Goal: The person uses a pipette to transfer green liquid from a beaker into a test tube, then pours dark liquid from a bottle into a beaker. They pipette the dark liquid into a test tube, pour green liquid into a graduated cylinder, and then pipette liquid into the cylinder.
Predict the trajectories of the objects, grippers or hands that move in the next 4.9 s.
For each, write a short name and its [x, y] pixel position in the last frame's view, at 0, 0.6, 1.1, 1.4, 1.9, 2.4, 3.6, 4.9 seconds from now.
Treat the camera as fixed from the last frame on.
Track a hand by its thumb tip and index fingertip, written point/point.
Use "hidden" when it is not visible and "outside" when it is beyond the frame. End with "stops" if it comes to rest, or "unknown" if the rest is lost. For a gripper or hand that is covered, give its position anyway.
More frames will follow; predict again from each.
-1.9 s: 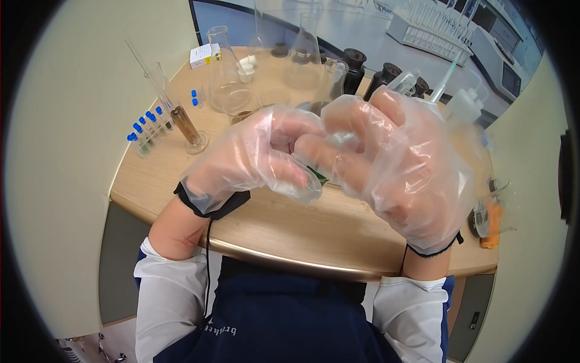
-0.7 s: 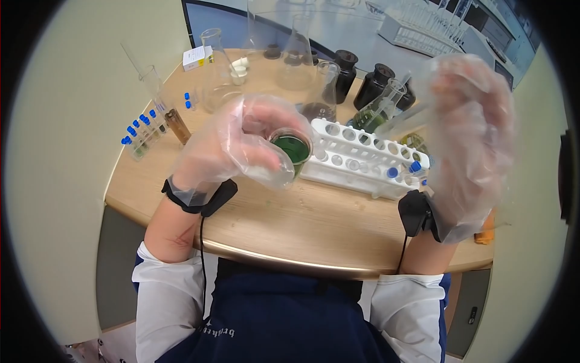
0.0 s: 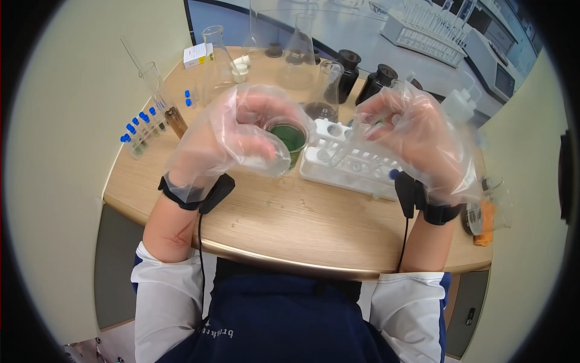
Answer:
small glass beaker of dark green liquid: [286, 141] [289, 138] [301, 155] [317, 179] [326, 193] [325, 197] [313, 203] [311, 207]
clear plastic pipette: [355, 142] [357, 145] [426, 112] [438, 177] [355, 179] [365, 182] [346, 196] [337, 195]
left hand: [279, 170]/[292, 121] [284, 155]/[296, 116] [296, 175]/[310, 137] [309, 212]/[331, 171] [313, 215]/[332, 181] [316, 218]/[332, 186] [304, 218]/[313, 191] [178, 125]/[178, 122]
right hand: [375, 134]/[372, 117] [376, 138]/[368, 117] [535, 141]/[494, 51] [533, 201]/[477, 76] [452, 181]/[403, 89] [435, 157]/[390, 103] [341, 211]/[347, 190] [339, 197]/[343, 190]

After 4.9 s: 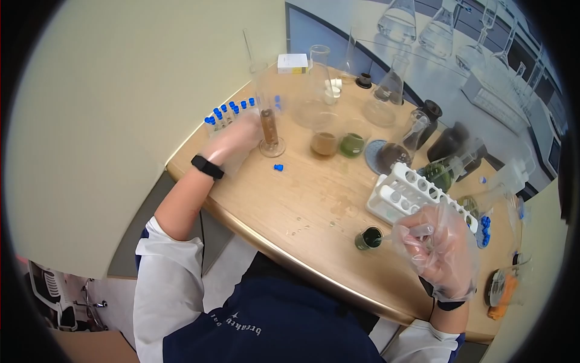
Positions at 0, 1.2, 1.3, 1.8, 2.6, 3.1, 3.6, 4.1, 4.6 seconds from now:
small clear test tube: hidden hidden hidden [227, 165] [339, 229] [347, 237] [350, 236] stops
left hand: [268, 126]/[268, 124] [270, 129]/[266, 124] [273, 128]/[268, 124] [229, 172]/[225, 173] [341, 242]/[343, 236] [347, 247]/[350, 238] [348, 247]/[349, 238] [347, 245]/[350, 236] [346, 244]/[349, 234]
right hand: [405, 237]/[409, 232] [405, 236]/[409, 230] [405, 236]/[408, 229] [405, 233]/[413, 228] [417, 228]/[416, 214] [408, 221]/[416, 218] [402, 225]/[411, 223] [398, 226]/[407, 223] [405, 226]/[407, 223]

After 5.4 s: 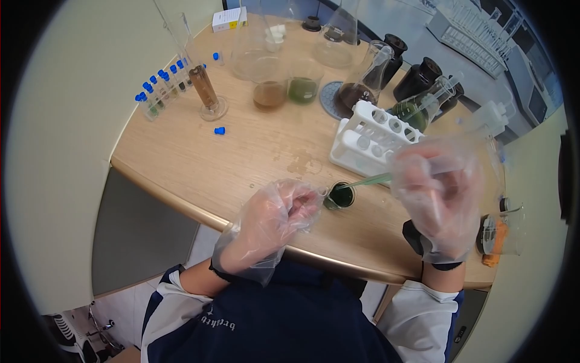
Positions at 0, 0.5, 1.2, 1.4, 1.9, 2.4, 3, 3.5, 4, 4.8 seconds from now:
clear plastic pipette: [390, 176] [416, 181] [396, 179] [395, 178] [393, 182] [390, 181] [395, 182] [394, 187] [388, 188] [380, 165]
small clear test tube: [317, 196] [321, 200] [316, 201] [318, 199] [317, 201] [316, 200] [316, 200] [316, 200] [269, 192] [250, 199]
left hand: [312, 209]/[314, 196] [315, 209]/[315, 199] [315, 209]/[315, 199] [315, 210]/[315, 198] [313, 212]/[314, 197] [314, 211]/[315, 195] [315, 210]/[315, 196] [310, 212]/[311, 196] [271, 216]/[274, 200] [251, 225]/[258, 202]
right hand: [404, 175]/[417, 173] [485, 154]/[460, 159] [436, 157]/[431, 165] [442, 162]/[432, 168] [441, 164]/[430, 168] [431, 166]/[424, 168] [443, 170]/[431, 167] [454, 167]/[438, 169] [430, 189]/[430, 182] [430, 165]/[427, 130]

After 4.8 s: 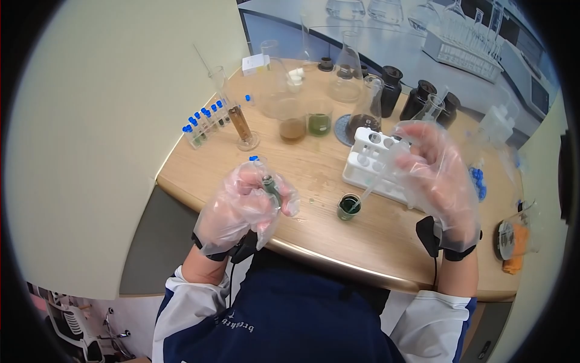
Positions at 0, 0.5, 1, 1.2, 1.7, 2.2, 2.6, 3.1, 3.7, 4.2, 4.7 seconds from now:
small clear test tube: [271, 188] [245, 178] [180, 149] [185, 148] [184, 157] [191, 158] [174, 145] [189, 144] [192, 142] stops
left hand: [271, 206]/[276, 189] [248, 196]/[250, 179] [185, 159]/[183, 153] [191, 159]/[188, 152] [195, 172]/[199, 160] [188, 161]/[187, 157] [167, 141]/[167, 140] [184, 137]/[181, 136] [186, 138]/[183, 138] [184, 137]/[182, 140] [190, 136]/[187, 136]
right hand: [402, 163]/[402, 139] [412, 145]/[411, 123] [328, 221]/[321, 194] [227, 235]/[223, 216] [178, 163]/[184, 160] [196, 160]/[202, 160] [202, 197]/[208, 183] [269, 262]/[273, 254] [270, 259]/[274, 256] [270, 253]/[271, 251] [273, 253]/[276, 249]

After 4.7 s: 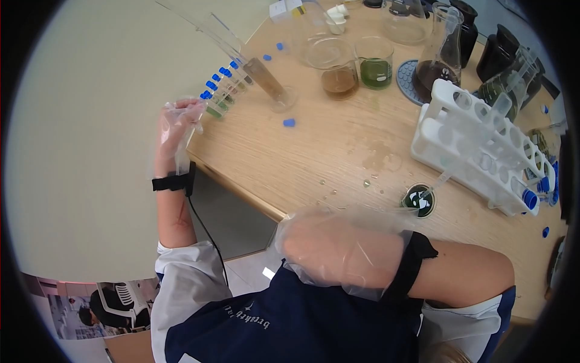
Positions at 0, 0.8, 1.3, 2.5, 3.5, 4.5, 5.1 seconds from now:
small clear test tube: [211, 111] [216, 109] [219, 103] [391, 193] hidden [327, 93] hidden
left hand: [203, 106]/[202, 105] [206, 103]/[203, 102] [209, 98]/[205, 95] [364, 187]/[354, 126] [333, 67]/[334, 64] [341, 112]/[358, 83] [349, 89]/[352, 76]
right hand: [308, 257]/[313, 251] [308, 256]/[313, 250] [307, 257]/[313, 251] [365, 215]/[380, 160] unknown

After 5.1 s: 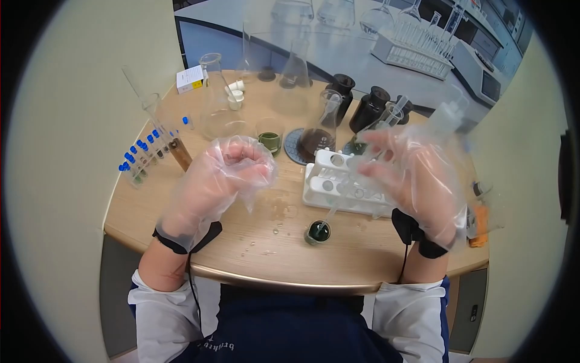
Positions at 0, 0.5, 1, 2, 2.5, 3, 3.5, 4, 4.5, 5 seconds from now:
small glass beaker of dark green liquid: [318, 232] [318, 232] [318, 232] [320, 232] [321, 241] [465, 221] [517, 212] [519, 214] [521, 215] [515, 206]
clear plastic pipette: [337, 200] [337, 200] [337, 200] [277, 207] [287, 183] [284, 193] stops
left hand: [267, 173]/[267, 164] [262, 214]/[258, 213] [273, 204]/[274, 190] [261, 181]/[261, 169] [242, 164]/[240, 157] [267, 160]/[256, 165] [263, 164]/[255, 162] [264, 165]/[257, 166] [261, 166]/[255, 161] [263, 166]/[258, 161]
right hand: [364, 167]/[377, 139] [370, 207]/[383, 182] [333, 212]/[338, 209] [334, 252]/[329, 218] [334, 257]/[325, 232] [470, 234]/[476, 209] [517, 212]/[520, 204] [515, 216]/[515, 217] [515, 215]/[516, 215] [522, 203]/[519, 192]

